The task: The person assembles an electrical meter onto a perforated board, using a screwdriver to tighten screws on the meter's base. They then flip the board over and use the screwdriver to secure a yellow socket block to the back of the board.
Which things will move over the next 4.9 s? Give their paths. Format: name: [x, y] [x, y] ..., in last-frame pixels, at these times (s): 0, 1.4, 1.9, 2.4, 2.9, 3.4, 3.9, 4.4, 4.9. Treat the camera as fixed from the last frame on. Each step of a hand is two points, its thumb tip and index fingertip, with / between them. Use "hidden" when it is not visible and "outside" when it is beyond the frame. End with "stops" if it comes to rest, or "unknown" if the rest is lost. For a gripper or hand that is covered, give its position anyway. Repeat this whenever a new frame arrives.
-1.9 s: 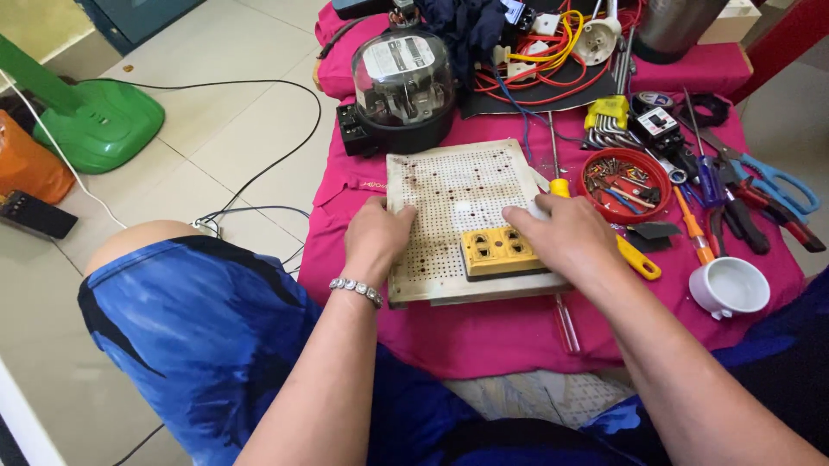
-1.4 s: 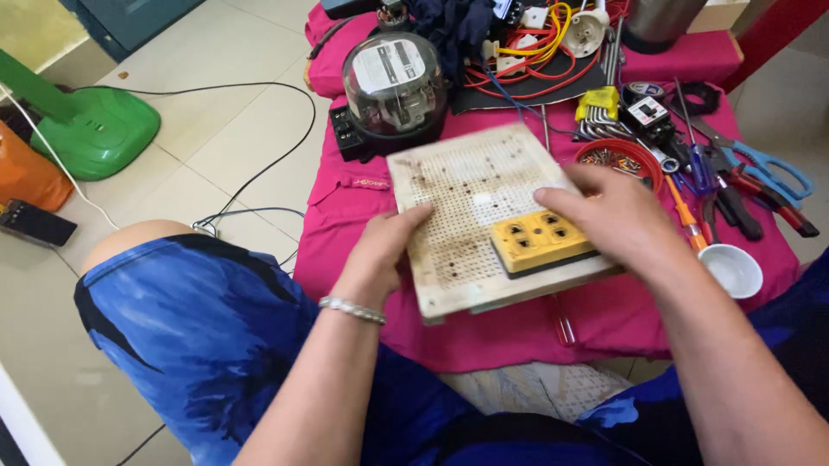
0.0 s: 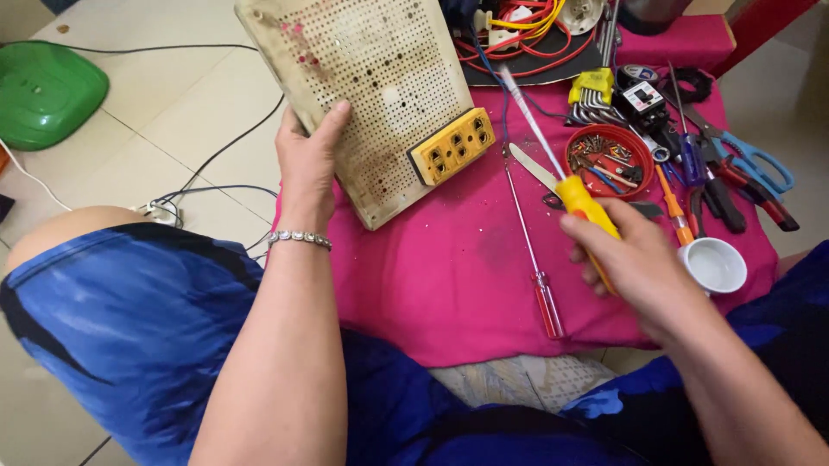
perforated board with yellow socket block: [376, 93] [393, 87] [388, 86] [385, 83] [386, 85] [389, 86] [387, 86] [395, 87] [381, 88]
large yellow-handled screwdriver: [567, 188] [534, 250] [539, 252] [537, 254] [540, 250] [536, 255] [546, 246] [543, 257] [546, 243]
left hand: [341, 110]/[326, 93] [361, 116]/[358, 109] [357, 119]/[354, 110] [351, 118]/[349, 110] [352, 113]/[350, 105] [353, 113]/[352, 107] [353, 113]/[352, 109] [363, 116]/[359, 103] [364, 120]/[347, 111]
right hand: [570, 223]/[567, 217] [548, 289]/[562, 266] [553, 300]/[557, 248] [560, 307]/[559, 247] [548, 298]/[563, 251] [578, 273]/[547, 300] [571, 299]/[572, 244] [557, 268]/[555, 269] [539, 264]/[548, 263]

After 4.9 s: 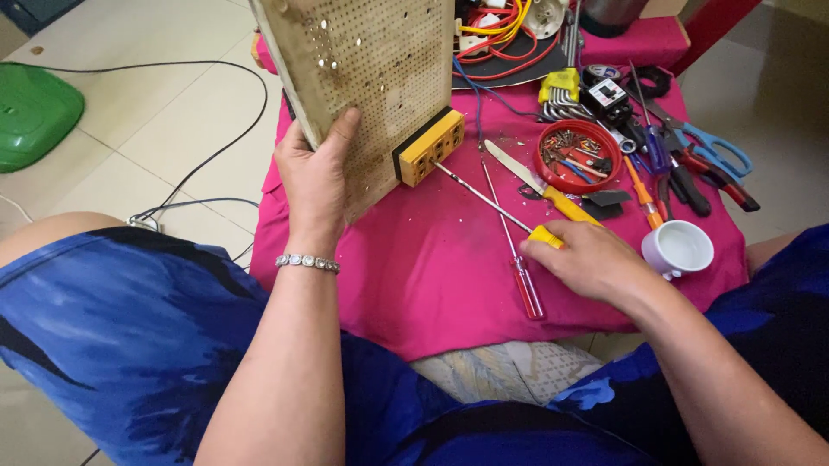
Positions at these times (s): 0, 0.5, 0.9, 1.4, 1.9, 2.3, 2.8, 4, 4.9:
large yellow-handled screwdriver: [535, 233] [540, 224] [532, 234] [548, 254] [548, 254] [548, 254] [548, 254] [548, 254] [517, 211]
yellow-handled knife: [545, 190] [545, 190] [545, 190] [542, 193] [513, 202] [488, 173] stops
small dark flat piece: [528, 192] [528, 192] [528, 192] [528, 192] [528, 192] [537, 183] [565, 163] stops
right hand: [529, 253]/[538, 253] [532, 243]/[533, 220] [516, 249]/[514, 230] [570, 212]/[578, 198] [550, 198]/[545, 188] [543, 193]/[544, 182] [620, 159]/[619, 143] [507, 206]/[513, 204] [508, 207]/[497, 206]

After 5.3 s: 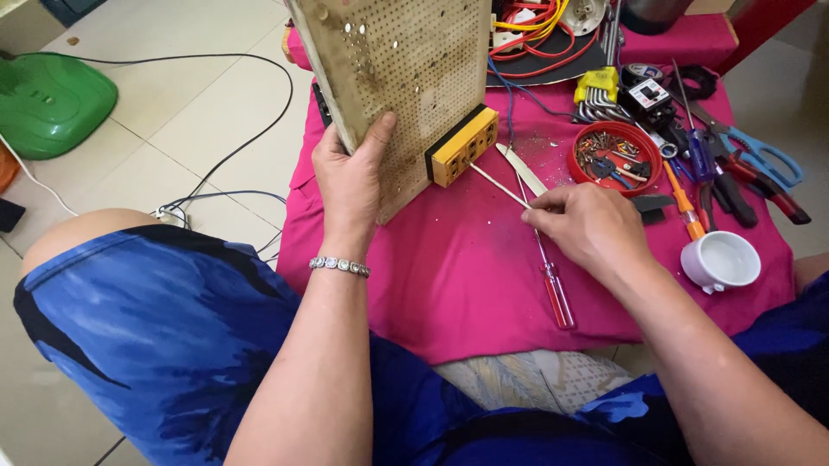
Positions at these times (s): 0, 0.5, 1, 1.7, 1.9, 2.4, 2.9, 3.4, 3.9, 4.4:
perforated board with yellow socket block: [402, 80] [403, 79] [409, 81] [415, 82] [418, 85] [427, 86] [397, 61] [344, 46] [354, 42] [392, 51]
large yellow-handled screwdriver: [539, 214] [534, 208] [532, 206] [526, 204] [524, 205] [577, 243] [574, 223] [544, 199] [541, 210] [547, 225]
left hand: [393, 119]/[375, 112] [396, 117]/[375, 112] [403, 119]/[382, 114] [406, 126]/[385, 120] [410, 127]/[389, 122] [419, 168]/[392, 153] [399, 149]/[384, 145] [356, 111]/[341, 109] [366, 116]/[350, 112] [393, 125]/[367, 116]
right hand: [532, 214]/[533, 211] [529, 203]/[522, 214] [528, 200]/[522, 209] [521, 201]/[515, 206] [513, 209]/[516, 200] [559, 261]/[580, 217] [583, 247]/[591, 232] [577, 232]/[556, 202] [555, 256]/[559, 213] [557, 235]/[556, 227]

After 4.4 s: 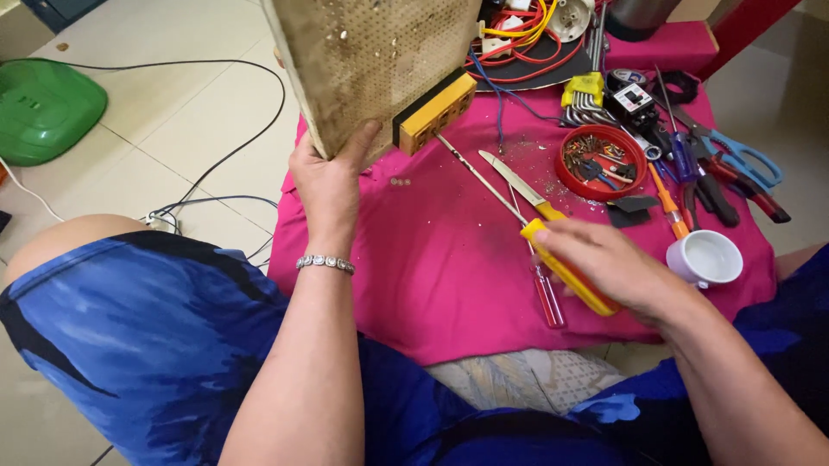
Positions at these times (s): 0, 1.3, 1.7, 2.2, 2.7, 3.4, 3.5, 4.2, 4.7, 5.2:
perforated board with yellow socket block: [373, 54] [405, 61] [407, 60] [411, 68] [462, 78] [414, 80] [407, 79] [387, 83] [393, 83] [379, 85]
large yellow-handled screwdriver: [530, 228] [535, 235] [542, 229] [533, 231] [536, 236] [539, 243] stops
yellow-handled knife: [541, 206] [541, 206] [541, 206] [541, 206] [541, 206] [541, 206] [541, 206] [525, 205] [563, 181] [594, 161]
left hand: [375, 128]/[349, 119] [394, 140]/[369, 132] [397, 142]/[372, 132] [400, 143]/[374, 131] [432, 151]/[404, 140] [403, 149]/[391, 143] [399, 148]/[390, 144] [376, 145]/[358, 147] [375, 147]/[366, 148] [369, 140]/[360, 143]
right hand: [539, 236]/[540, 229] [529, 231]/[516, 234] [535, 238]/[539, 223] [527, 211]/[530, 202] [480, 164]/[482, 172] [582, 161]/[594, 166] [576, 156]/[585, 155] [553, 223]/[557, 218] [582, 199]/[590, 195] [616, 174]/[614, 166]

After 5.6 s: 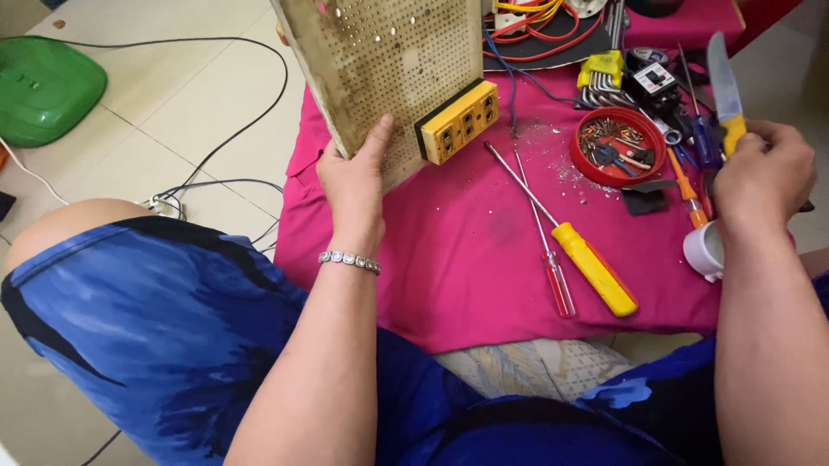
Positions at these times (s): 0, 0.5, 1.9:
perforated board with yellow socket block: [394, 65] [392, 65] [379, 57]
large yellow-handled screwdriver: [561, 229] [561, 229] [709, 144]
yellow-handled knife: [733, 123] [678, 124] [678, 124]
right hand: [759, 140]/[753, 134] [689, 154]/[703, 127] [709, 123]/[718, 124]

